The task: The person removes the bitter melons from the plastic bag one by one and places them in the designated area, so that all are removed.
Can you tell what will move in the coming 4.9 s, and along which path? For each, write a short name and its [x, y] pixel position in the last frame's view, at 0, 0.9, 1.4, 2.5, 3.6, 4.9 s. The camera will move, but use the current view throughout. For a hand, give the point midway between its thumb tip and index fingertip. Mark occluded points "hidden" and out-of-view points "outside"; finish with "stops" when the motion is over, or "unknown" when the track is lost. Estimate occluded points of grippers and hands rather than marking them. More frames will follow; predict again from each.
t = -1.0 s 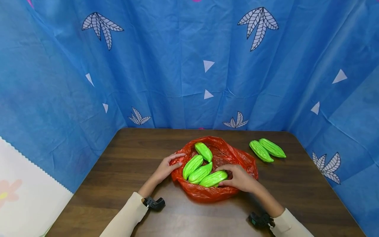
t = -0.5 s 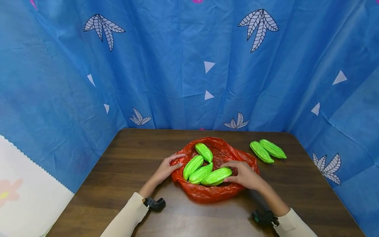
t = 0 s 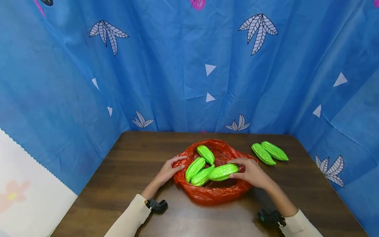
green bitter melon: [223, 172] [240, 162] [252, 161] [278, 165] [283, 171] [283, 171]
right hand: [229, 172] [248, 161] [262, 161] [291, 165] [293, 171] [296, 169]

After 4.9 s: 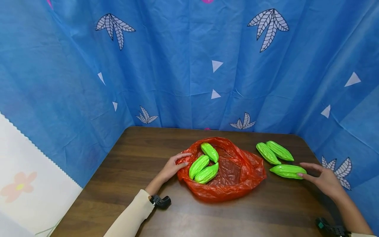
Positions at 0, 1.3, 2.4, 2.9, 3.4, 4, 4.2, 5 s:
right hand: [302, 170] [265, 163] [225, 171] [215, 170] [210, 172] [210, 174] stops

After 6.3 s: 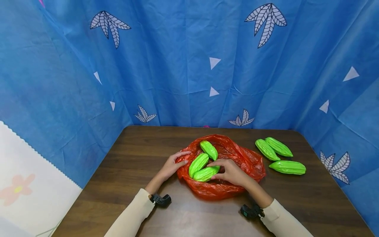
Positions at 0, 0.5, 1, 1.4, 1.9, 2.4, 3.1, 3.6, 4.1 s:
green bitter melon: [206, 173] [207, 172] [209, 170] [211, 167] [214, 164] [219, 160] [223, 154] [229, 152] [239, 153]
right hand: [209, 173] [210, 172] [211, 170] [214, 168] [216, 164] [221, 160] [225, 154] [232, 153] [244, 153]

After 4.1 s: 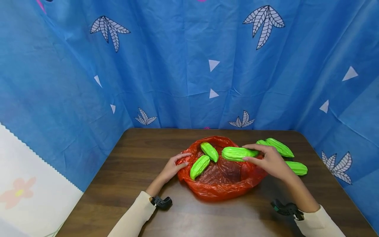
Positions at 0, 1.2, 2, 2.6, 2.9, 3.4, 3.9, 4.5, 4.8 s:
green bitter melon: [240, 154] [269, 168] [280, 179] [285, 184] [288, 186] [292, 188] [296, 188] stops
right hand: [244, 154] [275, 169] [287, 180] [293, 186] [295, 188] [300, 189] [303, 189] stops

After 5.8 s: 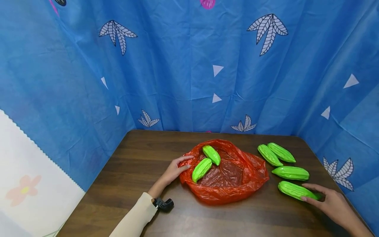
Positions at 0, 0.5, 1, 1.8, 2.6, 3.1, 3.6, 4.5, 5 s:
right hand: [305, 192] [305, 192] [301, 189] [281, 182] [254, 175] [239, 173] [224, 173] [208, 171] [204, 169]

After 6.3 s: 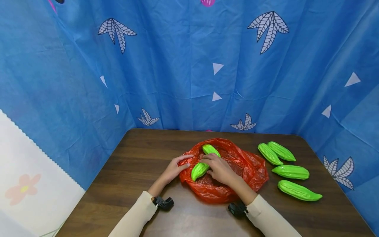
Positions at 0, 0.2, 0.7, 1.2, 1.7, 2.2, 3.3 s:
green bitter melon: [200, 169] [200, 169] [201, 170] [202, 169] [204, 169] [206, 168] [217, 169]
right hand: [203, 168] [203, 168] [203, 169] [204, 169] [206, 169] [209, 169] [221, 171]

